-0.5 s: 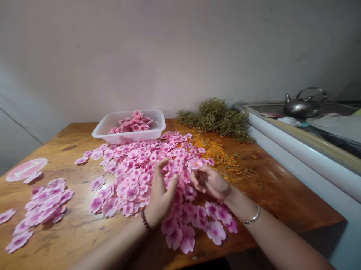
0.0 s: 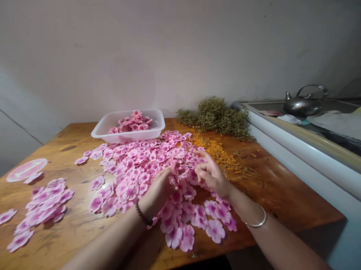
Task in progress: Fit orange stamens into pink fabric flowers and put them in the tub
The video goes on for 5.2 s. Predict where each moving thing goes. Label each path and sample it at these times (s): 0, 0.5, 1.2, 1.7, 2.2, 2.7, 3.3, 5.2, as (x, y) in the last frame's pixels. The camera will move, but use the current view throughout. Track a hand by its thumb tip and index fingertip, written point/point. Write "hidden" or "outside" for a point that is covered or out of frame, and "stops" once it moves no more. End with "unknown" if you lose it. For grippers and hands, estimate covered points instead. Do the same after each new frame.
pink fabric flower sprig: (179, 167) (178, 170) (182, 163) (183, 180) (144, 121) (148, 123) hidden hidden
left hand: (177, 170)/(178, 171) (176, 166)/(183, 171) (177, 172)/(175, 167) (177, 175)/(179, 175) (142, 122)/(143, 119) (148, 127)/(149, 125) (158, 168)/(162, 163) (149, 228)/(141, 197)
right hand: (194, 169)/(189, 159) (192, 173)/(189, 174) (195, 171)/(193, 169) (208, 171)/(211, 161) (209, 163)/(211, 158) (216, 151)/(213, 150) (239, 140)/(237, 136) (208, 150)/(212, 151)

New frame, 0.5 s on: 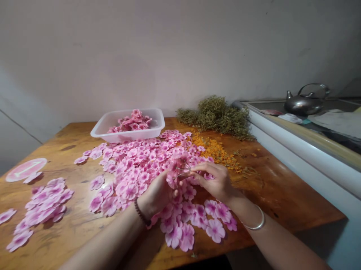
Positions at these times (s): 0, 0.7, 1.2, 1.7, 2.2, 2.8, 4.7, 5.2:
pink fabric flower sprig: (178, 170) (182, 163) (182, 180) (144, 121) (147, 122) hidden hidden hidden
green stem with pink flower: hidden hidden hidden hidden hidden hidden (215, 151) (190, 161)
left hand: (176, 166)/(183, 171) (176, 171)/(175, 167) (177, 175)/(179, 175) (141, 122)/(142, 118) (148, 126)/(148, 125) (158, 168)/(162, 163) (148, 229)/(139, 198) (190, 163)/(187, 164)
right hand: (192, 173)/(189, 173) (195, 170)/(193, 169) (208, 171)/(211, 161) (209, 163)/(212, 158) (216, 151)/(213, 149) (239, 139)/(238, 136) (208, 150)/(212, 150) (189, 162)/(190, 161)

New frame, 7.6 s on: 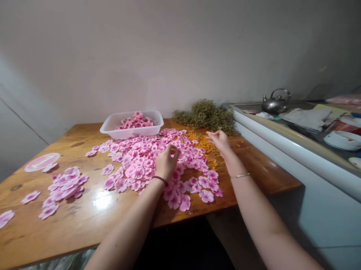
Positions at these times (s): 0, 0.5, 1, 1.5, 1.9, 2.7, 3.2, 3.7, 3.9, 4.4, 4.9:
green stem with pink flower: (208, 135) hidden hidden hidden hidden (195, 142) (197, 142) (194, 143) (188, 146) (187, 146) (193, 143)
handful of orange stamens: hidden (204, 143) (204, 131) (183, 167) (193, 166) stops
left hand: (177, 151)/(177, 151) (164, 140)/(163, 142) (154, 139)/(154, 141) (157, 140)/(157, 142) (172, 144)/(169, 145) (191, 189)/(195, 186) (177, 158)/(180, 155) (181, 161)/(182, 161) (184, 152)/(181, 152) (183, 151)/(180, 148) (176, 151)/(179, 154)
right hand: (203, 134)/(211, 136) (198, 142)/(202, 140) (204, 130)/(204, 131) (180, 166)/(180, 159) (180, 144)/(186, 147) (187, 145)/(197, 146) (187, 145)/(198, 145) (185, 146)/(196, 147) (183, 148)/(195, 148) (183, 147)/(194, 148) (186, 143)/(196, 146)

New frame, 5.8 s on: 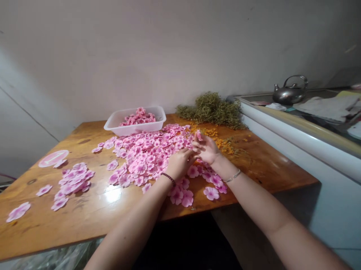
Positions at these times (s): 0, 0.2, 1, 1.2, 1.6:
green stem with pink flower: (199, 137) (207, 131) (192, 144) (196, 139) (200, 132)
left hand: (196, 155)/(193, 158) (192, 152)/(189, 158) (189, 151)/(190, 157) (178, 146)/(182, 152) (178, 141)/(186, 141)
right hand: (195, 133)/(201, 137) (201, 129)/(208, 133) (189, 139)/(200, 144) (192, 137)/(199, 140) (198, 131)/(201, 131)

